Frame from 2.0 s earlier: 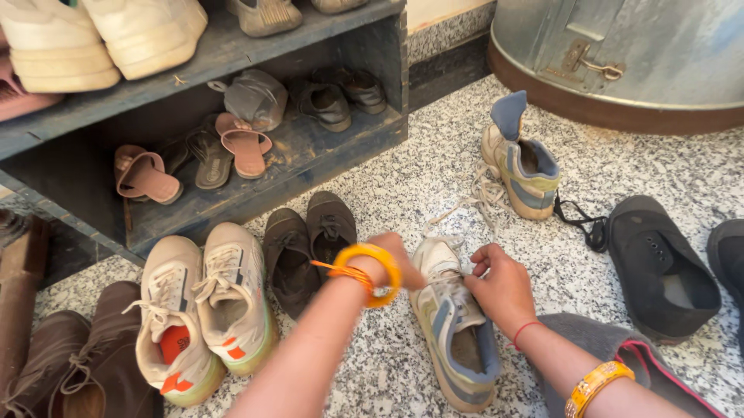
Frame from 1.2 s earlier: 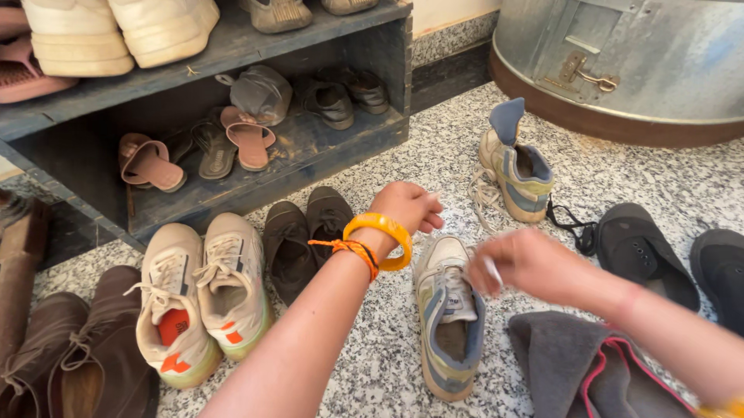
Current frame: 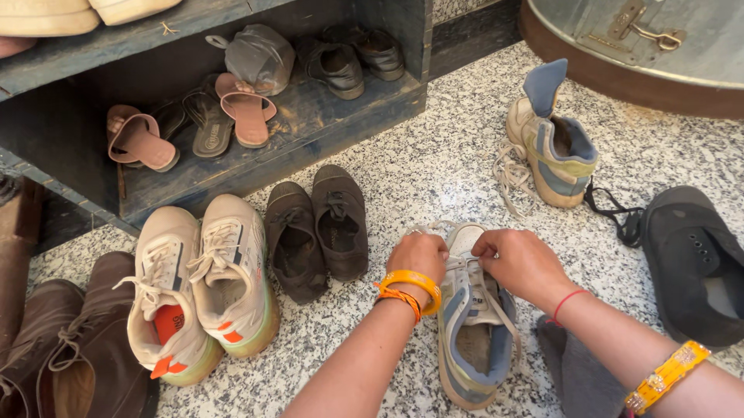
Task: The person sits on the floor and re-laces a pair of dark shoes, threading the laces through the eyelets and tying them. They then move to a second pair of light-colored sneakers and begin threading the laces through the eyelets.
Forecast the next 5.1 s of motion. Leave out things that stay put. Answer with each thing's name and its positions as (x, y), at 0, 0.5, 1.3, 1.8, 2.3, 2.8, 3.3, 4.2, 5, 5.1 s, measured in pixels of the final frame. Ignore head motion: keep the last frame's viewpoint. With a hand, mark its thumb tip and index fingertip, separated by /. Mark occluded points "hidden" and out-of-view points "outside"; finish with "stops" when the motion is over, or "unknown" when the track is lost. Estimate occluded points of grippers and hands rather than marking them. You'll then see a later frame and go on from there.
blue and beige sneaker: (474, 316) (476, 318) (480, 322) (479, 322) (475, 321) (477, 319) (476, 322) (483, 292) (463, 306) (464, 300)
off-white shoelace: (477, 282) (483, 293) (482, 303) (477, 306) (476, 300) (477, 288) (475, 294) (483, 302) (476, 280) (478, 272)
left hand: (444, 254)/(446, 253) (448, 257)/(449, 258) (482, 290)/(456, 265) (464, 264)/(457, 262) (459, 258)/(454, 252) (467, 269)/(454, 258) (462, 267)/(455, 260) (463, 262)/(443, 244) (464, 246)/(451, 226) (460, 239)/(455, 214)
right hand: (484, 261)/(478, 251) (481, 265)/(475, 252) (483, 270)/(480, 248) (485, 273)/(483, 270) (477, 274)/(482, 271) (485, 278)/(485, 272) (484, 271)/(480, 270) (504, 336)/(500, 337) (504, 254)/(501, 264) (503, 242)/(501, 242)

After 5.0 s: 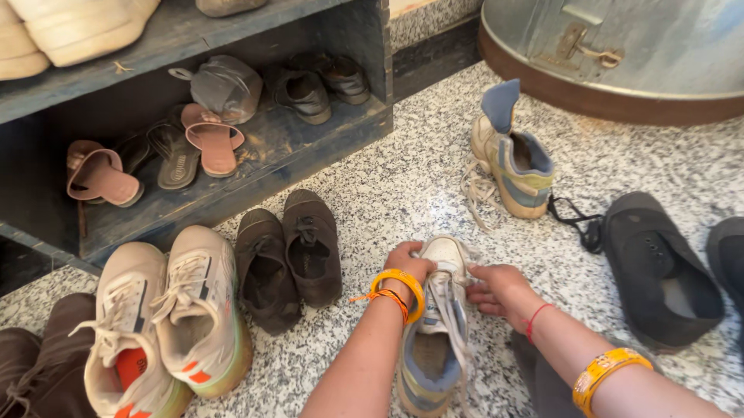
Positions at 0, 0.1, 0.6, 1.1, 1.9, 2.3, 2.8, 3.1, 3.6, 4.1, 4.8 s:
blue and beige sneaker: (434, 323) (435, 317) (431, 331) (435, 333) (439, 314) (448, 305) (434, 304) (432, 309) (426, 300) (437, 291) (449, 303)
off-white shoelace: (448, 296) (448, 288) (443, 293) (450, 314) (443, 308) (451, 345) (443, 321) (441, 315) (444, 308) (463, 317) (470, 307)
left hand: (433, 263)/(421, 244) (430, 256)/(424, 232) (419, 272)/(426, 257) (429, 316)/(389, 275) (420, 299)/(400, 294) (407, 287)/(408, 280) (414, 292)/(393, 273) (422, 291)/(406, 257) (430, 289)/(380, 274) (418, 281)/(381, 271) (439, 290)/(414, 256)
right hand: (471, 268)/(470, 278) (469, 258)/(469, 257) (454, 283)/(432, 254) (461, 336)/(474, 339) (450, 350)/(467, 361) outside (487, 377)/(522, 390) (452, 301)/(444, 293) (449, 291)/(443, 284) (502, 334)/(520, 355) (457, 271)/(465, 266)

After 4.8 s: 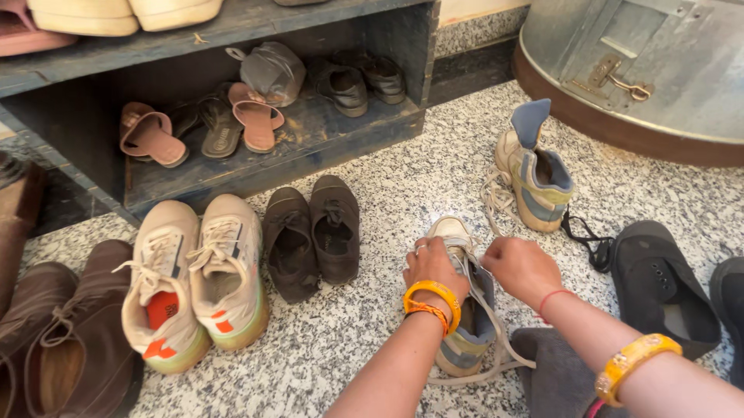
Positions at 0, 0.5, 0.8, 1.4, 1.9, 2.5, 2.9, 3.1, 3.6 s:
blue and beige sneaker: (466, 293) (469, 303) (468, 301) (463, 298) (462, 298) (457, 311) (459, 310) (461, 315) (464, 312)
off-white shoelace: (485, 300) (503, 348) (495, 351) (485, 299) (474, 282) (462, 278) (458, 277) (468, 290) (462, 280)
left hand: (458, 279)/(437, 245) (453, 263)/(442, 253) (441, 259)/(441, 247) (452, 260)/(440, 242) (437, 246)/(438, 243) (446, 261)/(436, 249) (453, 258)/(440, 247) (453, 255)/(445, 240) (441, 251)/(450, 238)
right hand: (478, 263)/(485, 261) (464, 262)/(467, 258) (467, 286)/(470, 281) (495, 266)/(495, 261) (475, 250)/(475, 251) (470, 300)/(479, 295) (469, 289)/(472, 284) (480, 268)/(478, 259) (461, 256)/(460, 253)

